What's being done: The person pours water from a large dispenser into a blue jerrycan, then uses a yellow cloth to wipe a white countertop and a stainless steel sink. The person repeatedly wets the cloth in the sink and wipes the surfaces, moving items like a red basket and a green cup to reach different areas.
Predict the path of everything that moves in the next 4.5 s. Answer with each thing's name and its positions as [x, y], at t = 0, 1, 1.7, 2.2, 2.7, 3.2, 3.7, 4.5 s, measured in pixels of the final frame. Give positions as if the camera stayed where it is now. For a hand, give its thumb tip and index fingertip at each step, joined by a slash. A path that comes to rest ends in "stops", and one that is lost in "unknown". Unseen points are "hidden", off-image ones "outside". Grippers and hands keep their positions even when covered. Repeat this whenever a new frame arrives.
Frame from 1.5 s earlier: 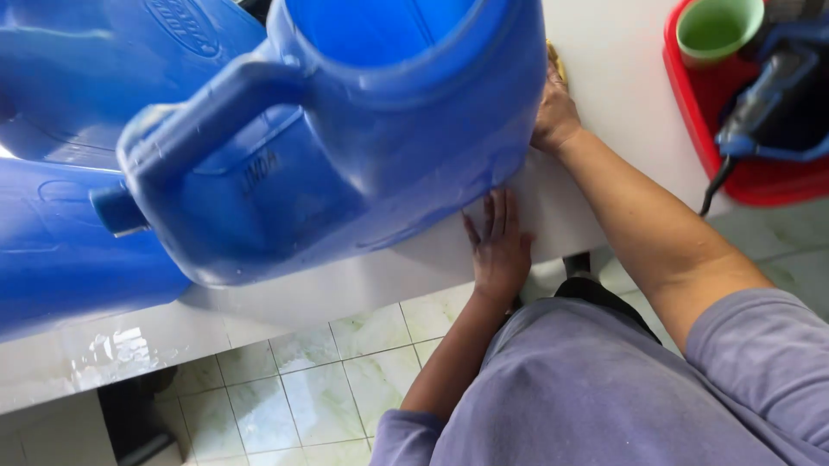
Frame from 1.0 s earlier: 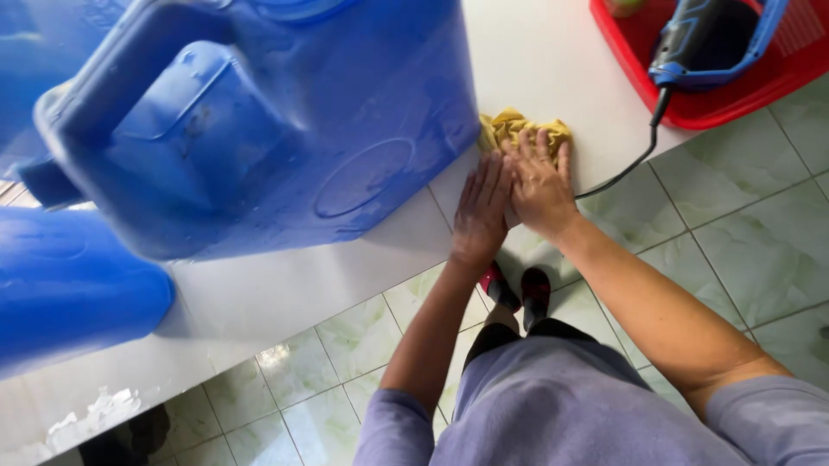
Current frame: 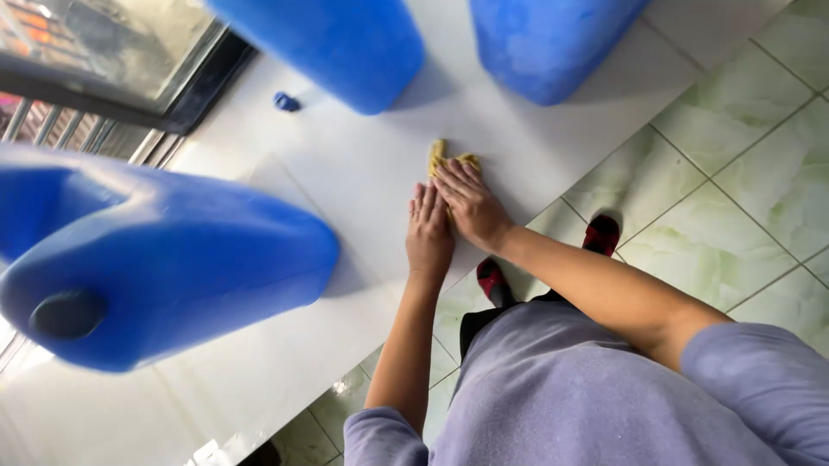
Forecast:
yellow cleaning cloth: [451, 168] [418, 168] [241, 338] [141, 460] outside outside outside outside
left hand: [450, 210]/[448, 184] [441, 226]/[431, 198] [266, 372]/[244, 360] outside outside outside outside outside
right hand: [460, 197]/[446, 171] [437, 207]/[406, 172] [264, 356]/[230, 317] outside/[126, 461] outside outside outside outside

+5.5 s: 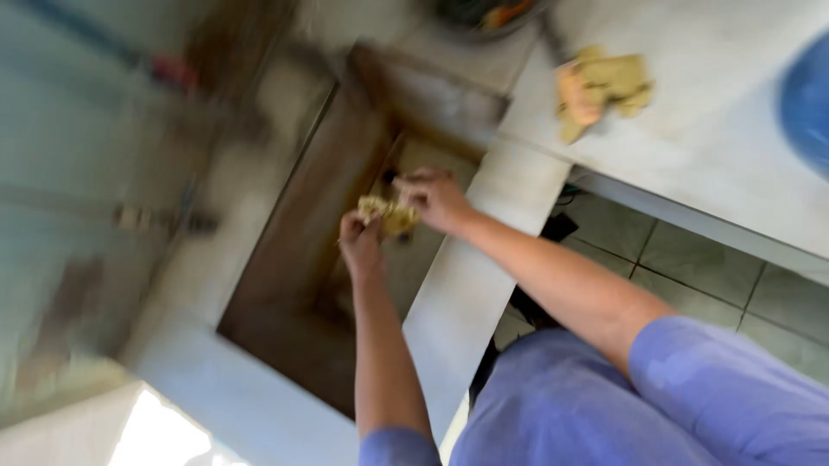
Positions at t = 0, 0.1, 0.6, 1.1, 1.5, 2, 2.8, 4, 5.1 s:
yellow cleaning cloth: [387, 215] [405, 196] [744, 238] outside outside outside outside outside outside
left hand: [381, 219]/[373, 218] [383, 195]/[372, 197] [828, 207]/outside outside outside outside outside outside outside
right hand: [403, 193]/[395, 179] [429, 188]/[423, 168] [739, 233]/[753, 215] outside outside outside outside outside outside

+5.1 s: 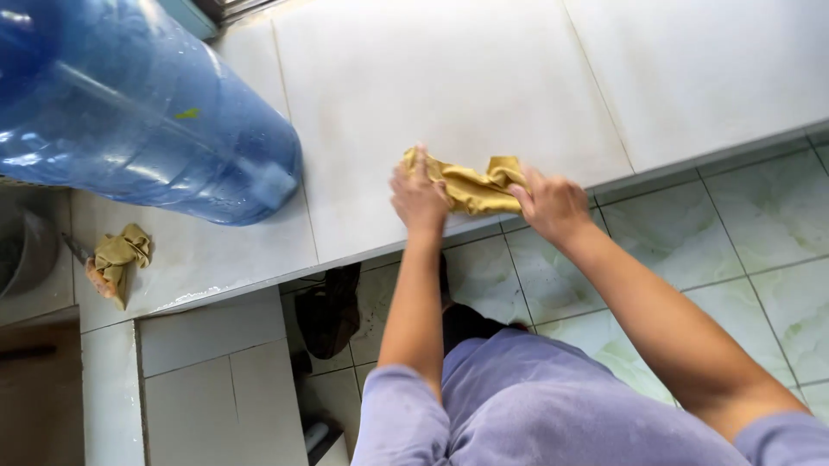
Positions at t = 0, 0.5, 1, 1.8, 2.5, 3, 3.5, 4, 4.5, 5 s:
yellow cleaning cloth: [469, 184] [539, 64] [537, 133] outside [554, 42] [663, 150] [648, 99] outside outside [703, 38]
left hand: [444, 180]/[432, 162] [452, 97]/[444, 91] [525, 158]/[517, 128] outside [550, 87]/[545, 75] [666, 174]/[673, 146] [643, 109]/[626, 78] outside outside [697, 74]/[688, 44]
right hand: [515, 189]/[520, 175] [621, 70]/[627, 69] [536, 155]/[535, 129] outside [572, 79]/[559, 57] [700, 172]/[681, 159] [651, 116]/[638, 83] outside outside [722, 74]/[708, 43]

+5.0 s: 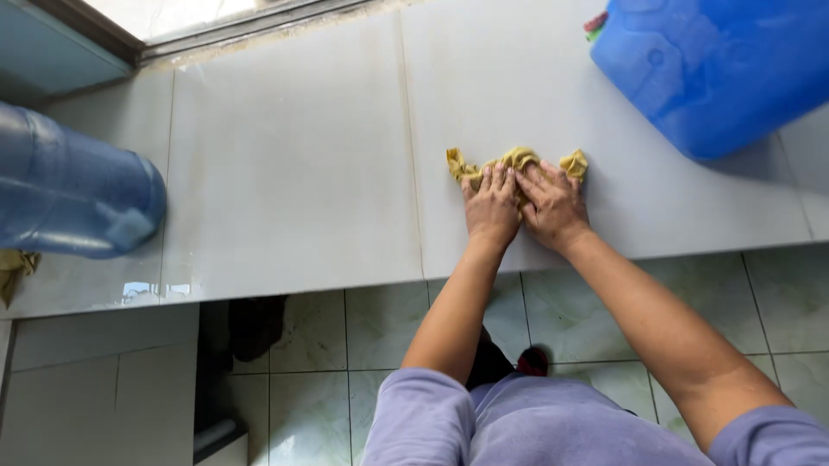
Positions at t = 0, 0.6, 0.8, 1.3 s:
yellow cleaning cloth: [517, 168] [552, 178] [547, 100] outside
left hand: [512, 200]/[509, 169] [549, 188]/[544, 155] [544, 111]/[540, 80] [541, 2]/outside
right hand: [527, 206]/[517, 176] [552, 192]/[553, 158] [546, 116]/[548, 85] [537, 7]/outside

